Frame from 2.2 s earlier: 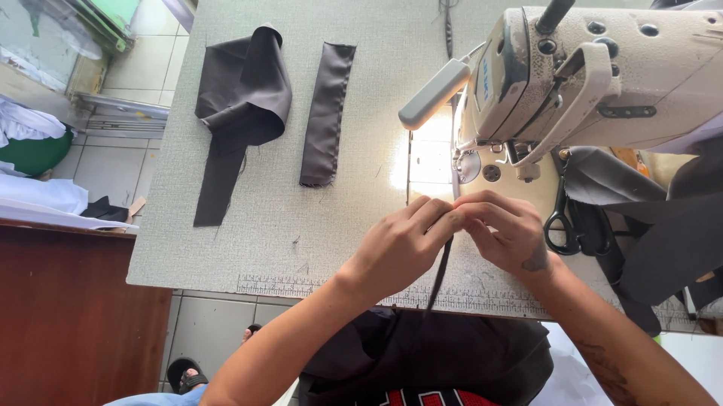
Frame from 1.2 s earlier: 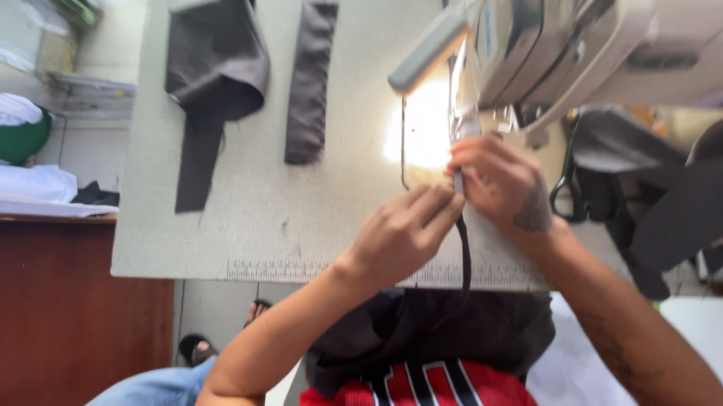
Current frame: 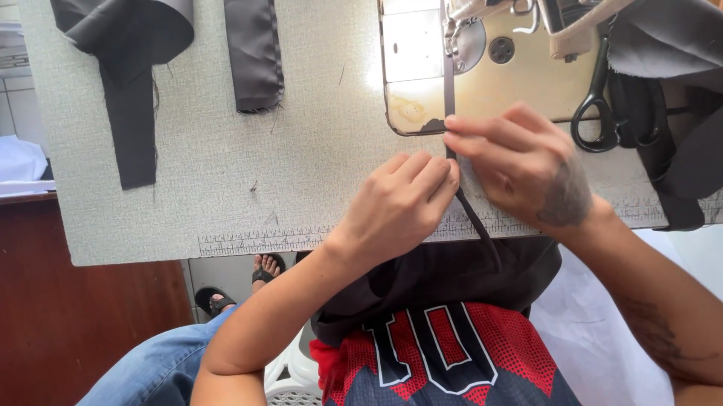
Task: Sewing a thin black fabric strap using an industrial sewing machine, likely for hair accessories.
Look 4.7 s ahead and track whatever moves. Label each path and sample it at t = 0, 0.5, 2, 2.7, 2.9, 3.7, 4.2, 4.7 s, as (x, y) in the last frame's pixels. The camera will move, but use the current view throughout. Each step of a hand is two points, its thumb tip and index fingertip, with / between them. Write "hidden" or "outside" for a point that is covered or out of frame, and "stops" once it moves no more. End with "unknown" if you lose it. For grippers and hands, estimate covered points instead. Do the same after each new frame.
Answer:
thin black fabric strap: (450, 135) (450, 144) (449, 107) (438, 126) (447, 136) (459, 90) (453, 100) (465, 94)
left hand: (446, 174)/(448, 172) (430, 163)/(437, 162) (449, 108)/(435, 94) (370, 379)/(371, 366) (340, 319)/(351, 304) (443, 123)/(465, 108) (437, 132)/(442, 140) (440, 142)/(461, 143)
right hand: (471, 138)/(447, 140) (471, 181)/(450, 176) (477, 108)/(449, 106) (443, 107)/(430, 103) (443, 104)/(438, 113) (452, 98)/(448, 119) (447, 122)/(442, 130) (455, 130)/(447, 142)

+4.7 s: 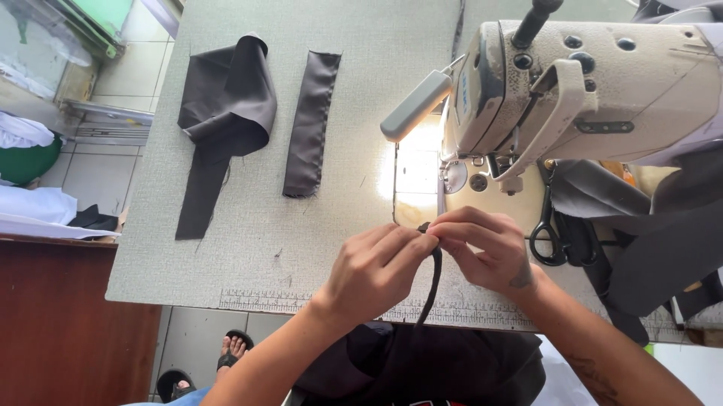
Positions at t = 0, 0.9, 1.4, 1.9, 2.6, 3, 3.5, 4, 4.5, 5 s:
thin black fabric strap: (441, 210) (438, 214) (437, 214) (439, 210) (439, 231) (433, 227) (433, 228) (433, 238) stops
left hand: (423, 237)/(436, 240) (419, 240)/(434, 242) (416, 240)/(424, 243) (417, 237)/(431, 240) (429, 251)/(439, 255) (420, 263)/(432, 270) (425, 273)/(428, 281) (425, 274)/(434, 274) (428, 280)/(435, 276) (431, 282)/(435, 281)
right hand: (434, 232)/(429, 239) (434, 236)/(431, 251) (435, 236)/(428, 245) (436, 234)/(433, 241) (434, 212)/(432, 222) (431, 193)/(432, 199) (437, 250)/(429, 255) (444, 211)/(432, 213) (446, 232)/(433, 229) (444, 257)/(436, 254)

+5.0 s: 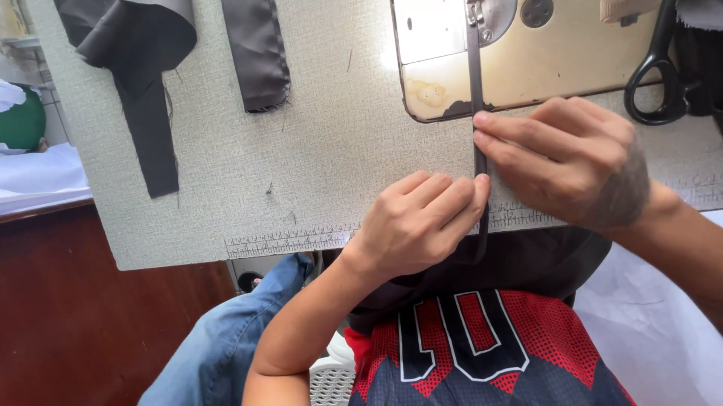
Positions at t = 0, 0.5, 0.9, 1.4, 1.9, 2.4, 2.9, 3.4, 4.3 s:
thin black fabric strap: (478, 126) (480, 124) (481, 102) (475, 73) (478, 72) (468, 105) (491, 101) (495, 93) (488, 97)
left hand: (478, 190)/(482, 185) (463, 173)/(483, 156) (479, 160)/(487, 112) (484, 135)/(480, 76) (505, 110)/(458, 103) (440, 295)/(463, 255) (441, 153)/(424, 107) (500, 126)/(497, 103) (493, 144)/(493, 139)
right hand: (493, 147)/(480, 143) (500, 182)/(485, 171) (505, 180)/(486, 169) (494, 145)/(478, 136) (498, 90)/(476, 73) (467, 71)/(469, 80) (481, 76)/(482, 99) (490, 85)/(490, 102) (498, 48)/(487, 61)

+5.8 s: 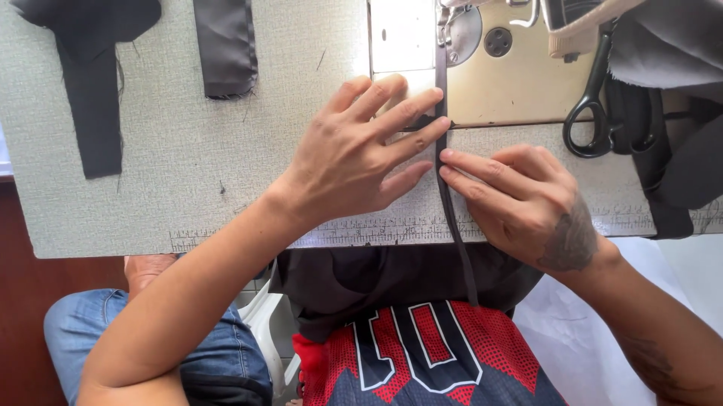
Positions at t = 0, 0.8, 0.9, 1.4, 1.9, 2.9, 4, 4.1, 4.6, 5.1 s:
thin black fabric strap: (441, 111) (439, 88) (437, 91) (429, 112) (483, 98) (456, 131) (462, 100) (457, 125) (452, 122) (453, 94)
left hand: (434, 160)/(444, 119) (427, 90)/(427, 69) (446, 121)/(416, 118) (421, 191)/(424, 200) (439, 170)/(454, 165) (460, 198)/(458, 184) (454, 175)/(453, 162) (453, 182)/(457, 162) (442, 197)/(452, 174) (444, 155)/(452, 152)
right hand: (465, 180)/(442, 172) (449, 108)/(438, 80) (452, 97)/(438, 71) (428, 82)/(425, 83) (448, 153)/(430, 141) (451, 104)/(444, 105) (449, 134)/(442, 130) (443, 115)/(443, 115) (448, 76)/(447, 95) (454, 107)/(446, 124)

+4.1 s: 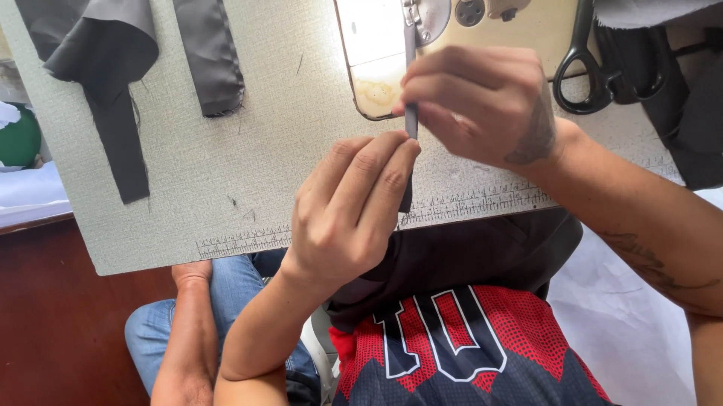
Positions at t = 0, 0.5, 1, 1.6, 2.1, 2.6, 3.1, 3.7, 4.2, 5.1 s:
thin black fabric strap: (410, 107) (412, 105) (403, 78) (409, 78) (412, 78) (408, 88) (410, 85) (405, 52) (407, 31) (394, 40)
left hand: (402, 164)/(412, 144) (400, 179)/(415, 156) (394, 138)/(406, 134) (395, 136)/(409, 123) (409, 151)/(418, 142) (403, 164)/(411, 152) (415, 139)/(416, 103) (417, 109)/(408, 63) (430, 102)/(385, 100) (392, 81)/(397, 90)
right hand: (400, 99)/(406, 100) (410, 60)/(412, 78) (414, 89)/(413, 107) (414, 103)/(417, 106) (417, 113)/(419, 113) (443, 146)/(419, 141) (447, 153)/(422, 151) (436, 126)/(418, 112) (429, 79)/(411, 65) (391, 85)/(391, 83)

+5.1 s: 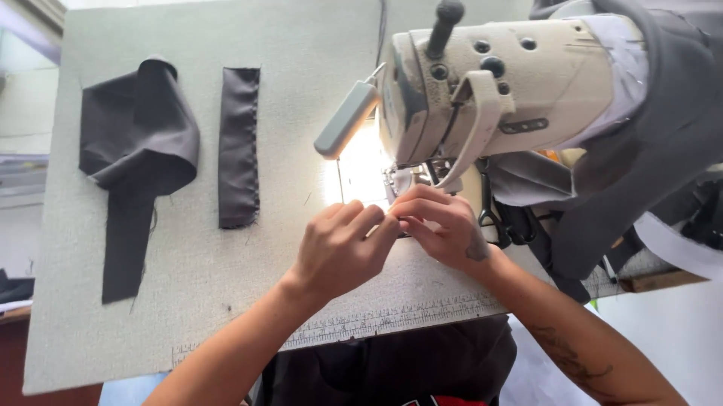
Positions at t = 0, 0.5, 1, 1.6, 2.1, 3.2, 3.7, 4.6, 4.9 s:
left hand: (389, 217)/(392, 223) (396, 223)/(392, 235) (394, 222)/(399, 232) (402, 225)/(393, 237) (401, 227)/(393, 239) (397, 245)/(390, 263) (401, 251)/(385, 260) (378, 238)/(397, 231) (374, 236)/(398, 226)
right hand: (387, 219)/(386, 218) (392, 220)/(394, 227) (393, 217)/(395, 221) (401, 221)/(399, 219) (402, 224)/(398, 225) (414, 237)/(403, 243) (416, 244)/(403, 248) (422, 251)/(407, 257) (424, 250)/(405, 257)

